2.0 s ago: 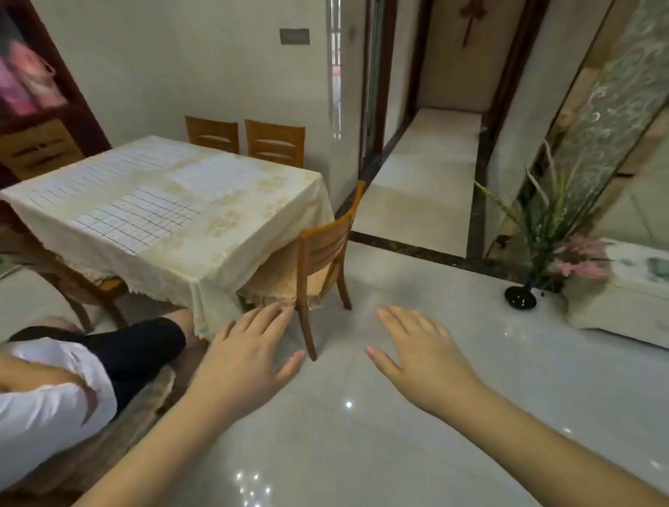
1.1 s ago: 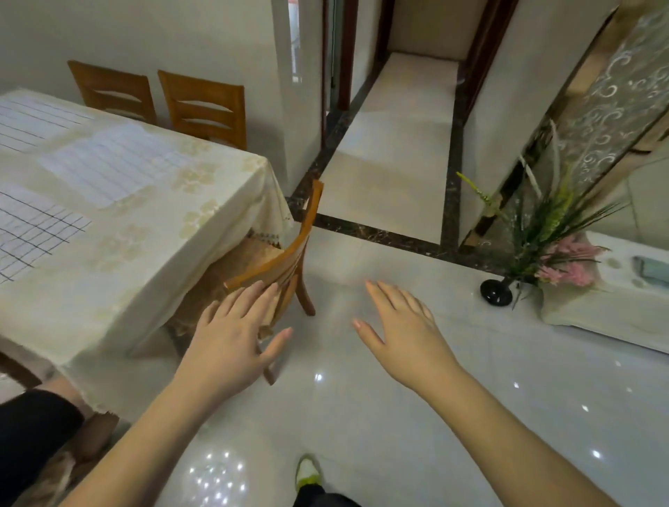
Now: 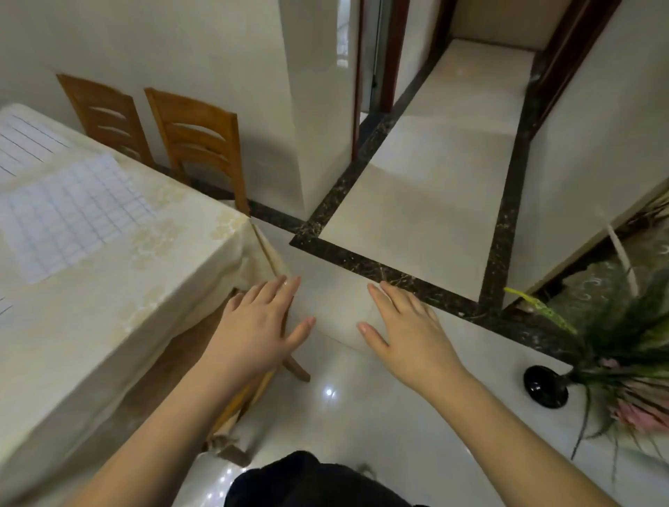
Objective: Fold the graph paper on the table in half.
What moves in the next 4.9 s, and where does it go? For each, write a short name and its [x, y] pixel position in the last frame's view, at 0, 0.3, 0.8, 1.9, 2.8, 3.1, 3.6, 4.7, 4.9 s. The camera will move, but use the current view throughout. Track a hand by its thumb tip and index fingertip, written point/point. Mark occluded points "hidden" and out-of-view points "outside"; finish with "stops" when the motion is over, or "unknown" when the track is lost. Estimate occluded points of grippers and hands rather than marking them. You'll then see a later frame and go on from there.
white grid-patterned sheet: [69, 214] [69, 214] [69, 214] [69, 214] [69, 214] [79, 208] [126, 208] [155, 227] [152, 232]
left hand: [313, 315]/[299, 270] [315, 255]/[298, 226] [269, 186]/[253, 174] [203, 183]/[181, 185] [165, 199]/[149, 212] [161, 196]/[151, 217] [191, 223]/[155, 219] [127, 233]/[127, 236] [101, 217]/[101, 219]
right hand: [362, 320]/[371, 278] [350, 250]/[354, 221] [304, 176]/[303, 158] [215, 158]/[196, 152] [152, 209]/[134, 210] [162, 204]/[154, 206] [185, 198]/[183, 204] [196, 181]/[199, 180] [179, 170]/[186, 170]

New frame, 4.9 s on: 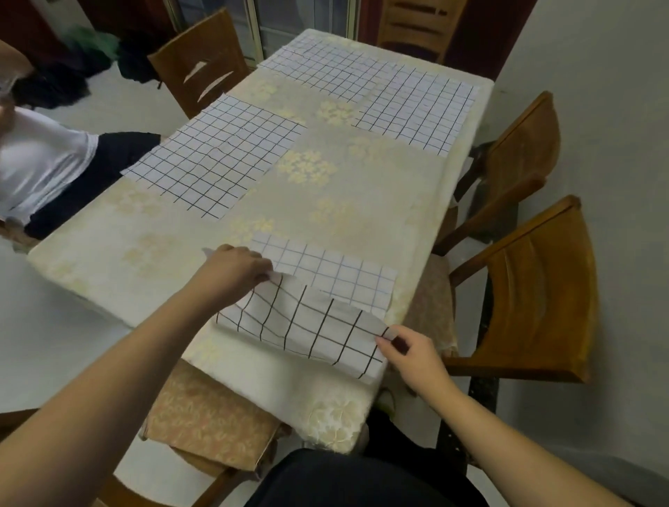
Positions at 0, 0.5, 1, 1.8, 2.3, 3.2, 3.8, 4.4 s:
white grid-patterned sheet: [308, 308] [318, 307] [313, 302] [309, 303] [307, 294] [308, 296] [324, 297] [340, 297]
left hand: [264, 275]/[265, 275] [293, 247]/[289, 247] [296, 270]/[294, 250] [296, 317]/[288, 294] [265, 304]/[250, 285] [232, 288]/[226, 294] [265, 281]/[269, 273] [361, 320]/[362, 312]
right hand: [376, 339]/[380, 350] [387, 278]/[394, 289] [388, 274]/[395, 276] [353, 301]/[352, 276] [326, 347]/[314, 323] [350, 336]/[345, 316] [336, 312]/[335, 297] [360, 275]/[368, 294]

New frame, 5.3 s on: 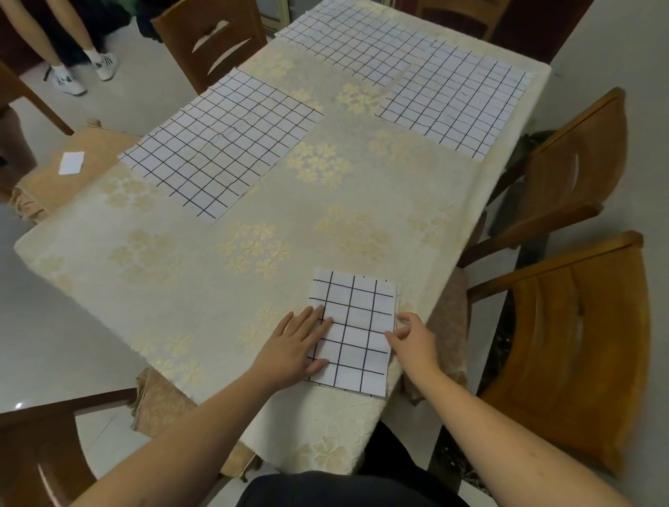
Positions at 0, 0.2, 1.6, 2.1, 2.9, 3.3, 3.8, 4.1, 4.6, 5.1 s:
white grid-patterned sheet: [352, 330] [353, 331] [360, 332] [358, 333] [340, 359] [340, 360] [317, 382] [320, 394] [294, 422] [295, 432]
left hand: [326, 357]/[325, 318] [327, 358]/[328, 319] [321, 311]/[317, 313] [322, 320]/[326, 316] [284, 335]/[306, 340] [298, 335]/[304, 321] [290, 337]/[295, 327] [286, 380]/[272, 376] [260, 404]/[247, 397] [262, 397]/[268, 378]
right hand: [387, 331]/[394, 316] [391, 327]/[396, 311] [394, 330]/[407, 326] [392, 338]/[407, 327] [399, 350]/[382, 345] [387, 346]/[384, 333] [342, 379]/[350, 367] [345, 387]/[357, 369] [331, 426]/[343, 413] [319, 419]/[327, 392]

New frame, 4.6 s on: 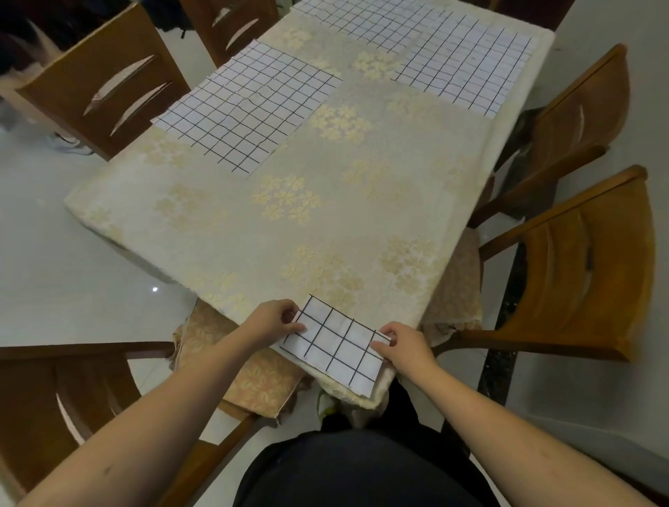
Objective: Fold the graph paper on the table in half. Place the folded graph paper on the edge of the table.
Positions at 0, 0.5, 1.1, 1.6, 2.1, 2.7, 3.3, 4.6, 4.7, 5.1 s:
left hand: [306, 325]/[293, 321] [308, 319]/[312, 303] [318, 344]/[321, 309] [321, 356]/[331, 322] [332, 375]/[339, 349] [310, 424]/[303, 383] outside/[155, 499] outside outside outside
right hand: [371, 342]/[380, 334] [362, 332]/[366, 312] [357, 372]/[361, 335] [364, 359]/[368, 335] [371, 368]/[374, 332] [353, 418]/[356, 383] outside/[221, 465] outside outside outside

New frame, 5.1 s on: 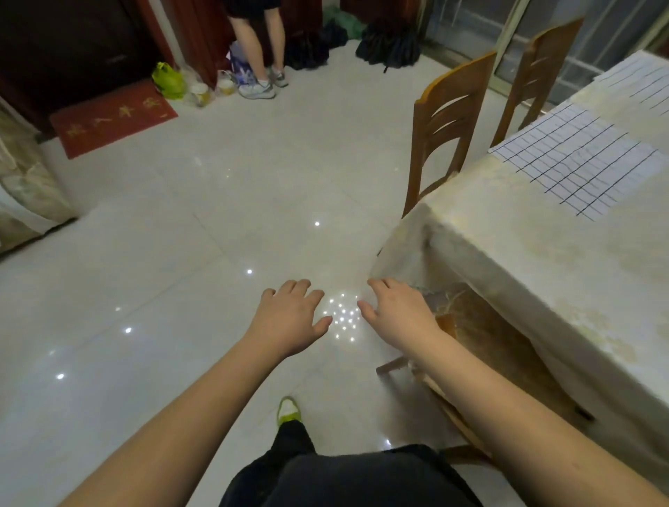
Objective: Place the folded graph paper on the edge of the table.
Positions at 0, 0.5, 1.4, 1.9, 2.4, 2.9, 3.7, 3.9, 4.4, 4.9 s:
white grid-patterned sheet: [578, 157] [578, 157] [578, 157] [578, 157] [578, 157] [571, 158] [547, 170] [538, 178] [519, 204] [512, 213]
left hand: [330, 311]/[321, 286] [308, 236]/[309, 219] [442, 145]/[451, 138] [470, 122]/[486, 121] [492, 139]/[501, 138] [503, 144]/[508, 147] [494, 159]/[495, 166] [494, 158]/[491, 168] [512, 154]/[522, 161] [525, 165]/[538, 170]
right hand: [361, 298]/[371, 281] [342, 230]/[359, 222] [456, 152]/[473, 152] [475, 135]/[493, 141] [493, 146]/[511, 152] [501, 156]/[517, 163] [498, 188]/[514, 186] [491, 198]/[506, 197] [476, 236]/[493, 239] [521, 194]/[542, 198]

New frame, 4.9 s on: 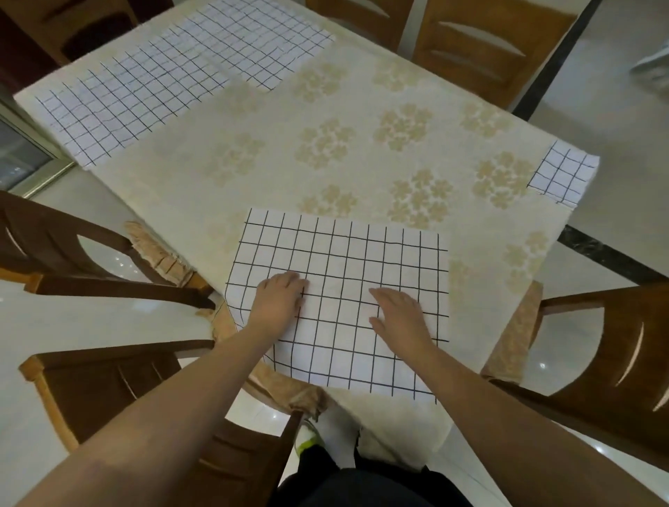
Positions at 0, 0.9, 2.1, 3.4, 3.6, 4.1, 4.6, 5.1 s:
white grid-patterned sheet: [340, 300] [341, 304] [361, 251] [358, 314] [358, 313] [389, 313] [408, 314] [393, 320]
left hand: [299, 297]/[305, 280] [301, 287]/[307, 287] [244, 229]/[254, 222] [244, 331]/[245, 327] [251, 320]/[254, 317] [362, 322]/[366, 323] [443, 333]/[442, 319] [349, 316]/[329, 300]
right hand: [372, 315]/[372, 288] [358, 302]/[361, 292] [499, 276]/[486, 265] [342, 377]/[348, 341] [344, 372]/[351, 338] [402, 308]/[377, 316] [452, 310]/[457, 321] [449, 327]/[445, 330]

